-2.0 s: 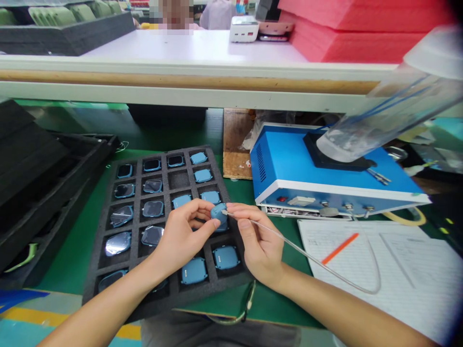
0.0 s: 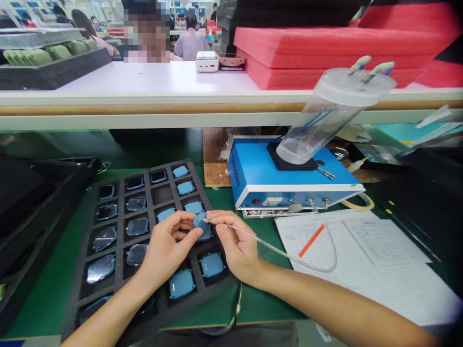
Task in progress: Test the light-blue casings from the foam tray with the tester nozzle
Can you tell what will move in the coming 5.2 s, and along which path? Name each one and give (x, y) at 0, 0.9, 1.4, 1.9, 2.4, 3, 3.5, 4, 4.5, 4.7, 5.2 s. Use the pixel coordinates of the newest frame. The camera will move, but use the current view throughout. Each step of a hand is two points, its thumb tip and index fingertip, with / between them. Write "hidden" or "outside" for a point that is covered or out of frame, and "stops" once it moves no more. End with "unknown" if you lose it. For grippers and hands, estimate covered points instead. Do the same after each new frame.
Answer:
light-blue watch casing: (202, 223) (200, 221) (200, 221) (200, 221) (200, 221) (162, 197) stops
light-blue watch casing: (158, 176) (158, 176) (158, 176) (158, 176) (158, 176) (157, 177) (179, 204) (199, 226) stops
left hand: (203, 229)/(197, 222) (202, 228)/(196, 220) (203, 228)/(197, 221) (202, 228)/(196, 221) (204, 230)/(198, 222) (159, 185)/(167, 183) (182, 206)/(180, 202) (203, 232)/(197, 224) stops

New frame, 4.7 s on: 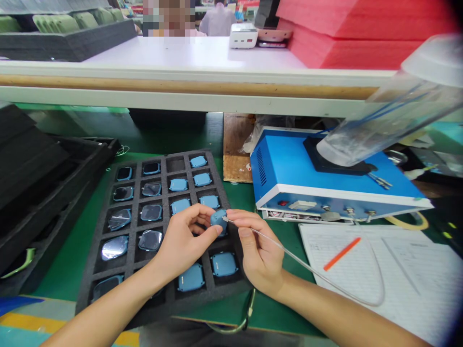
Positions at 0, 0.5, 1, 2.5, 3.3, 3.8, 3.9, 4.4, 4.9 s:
tester nozzle with clear tube: (300, 261) (299, 259) (305, 261) (306, 261) (304, 260) (303, 270) (305, 273) (309, 255) (300, 259)
light-blue watch casing: (220, 221) (220, 219) (222, 216) (221, 217) (220, 217) (175, 165) (175, 165) (177, 158) (177, 158)
light-blue watch casing: (151, 281) (151, 281) (151, 281) (151, 281) (151, 281) (151, 281) (151, 281) (158, 264) (189, 226)
left hand: (222, 228)/(218, 220) (221, 227)/(218, 220) (222, 223)/(216, 216) (222, 223)/(218, 217) (223, 223)/(218, 217) (181, 155)/(184, 156) (175, 155)/(179, 156) (154, 285)/(162, 270) (189, 237)/(186, 229)
right hand: (244, 227)/(234, 226) (243, 227)/(233, 225) (243, 224)/(232, 222) (244, 224)/(233, 222) (243, 224)/(233, 221) (239, 230)/(228, 230) (239, 231)/(229, 231) (234, 233)/(221, 232) (221, 230)/(210, 230)

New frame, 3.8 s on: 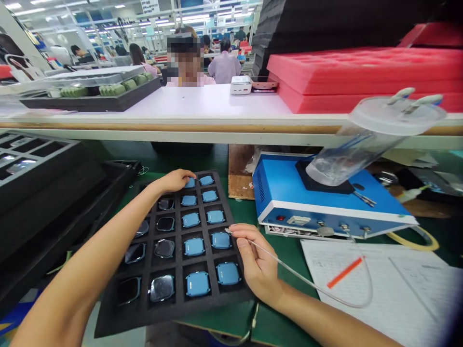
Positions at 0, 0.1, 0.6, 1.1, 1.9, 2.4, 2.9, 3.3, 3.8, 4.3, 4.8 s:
tester nozzle with clear tube: (295, 274) (297, 276) (296, 257) (291, 263) (272, 263) (271, 262) (275, 259) (280, 258) stops
light-blue watch casing: (161, 287) (161, 287) (169, 278) (195, 243) (204, 241) (204, 241) (205, 237) stops
left hand: (195, 174)/(197, 175) (190, 174)/(193, 175) (169, 286)/(175, 273) (200, 242)/(197, 236) (211, 248)/(210, 239) (211, 248)/(209, 238) (210, 245)/(207, 237) (212, 244)/(202, 234) stops
right hand: (242, 239)/(233, 237) (242, 240)/(233, 238) (236, 239)/(226, 237) (227, 236)/(217, 237) (227, 244)/(217, 243) (227, 244)/(216, 243) (225, 241)/(215, 241) (225, 239)/(215, 238) stops

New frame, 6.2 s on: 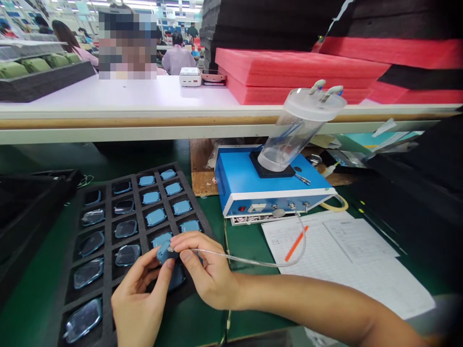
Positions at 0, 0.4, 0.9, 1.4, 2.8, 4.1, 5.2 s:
tester nozzle with clear tube: (243, 260) (252, 270) (244, 276) (243, 270) (235, 269) (239, 266) (244, 262)
light-blue watch casing: (166, 253) (126, 284) (115, 320) stops
light-blue watch casing: (127, 255) (127, 255) (132, 264) (165, 261) (165, 261) (165, 259) (167, 254)
left hand: (173, 260)/(160, 251) (122, 292)/(129, 271) (130, 266)/(135, 260) (166, 261)/(170, 254) (164, 265)/(168, 255) (163, 262)/(167, 255) (163, 259)/(162, 251)
right hand: (184, 252)/(173, 255) (186, 261)/(175, 264) (186, 263)/(174, 266) (188, 257)/(175, 261) (186, 258)/(173, 262) (186, 257)/(173, 261) (183, 253)/(174, 255)

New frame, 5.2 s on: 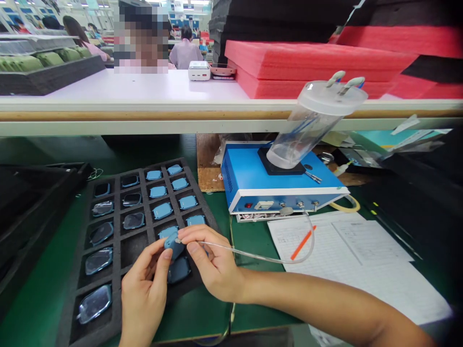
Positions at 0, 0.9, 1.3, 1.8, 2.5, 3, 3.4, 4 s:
tester nozzle with clear tube: (251, 255) (251, 267) (252, 265) (245, 262) (241, 263) (248, 255) stops
light-blue watch casing: (174, 245) (134, 252) stops
light-blue watch casing: (133, 221) (134, 226) (171, 247) (172, 247) (170, 247) (173, 240) stops
left hand: (170, 249)/(169, 242) (134, 232)/(142, 222) (174, 252)/(172, 243) (177, 254)/(176, 245) (175, 254)/(175, 244) (176, 251)/(169, 241) stops
right hand: (190, 244)/(181, 246) (193, 252)/(181, 256) (198, 248)/(185, 251) (196, 248)/(183, 251) (195, 248)/(183, 252) (192, 243)/(181, 245) stops

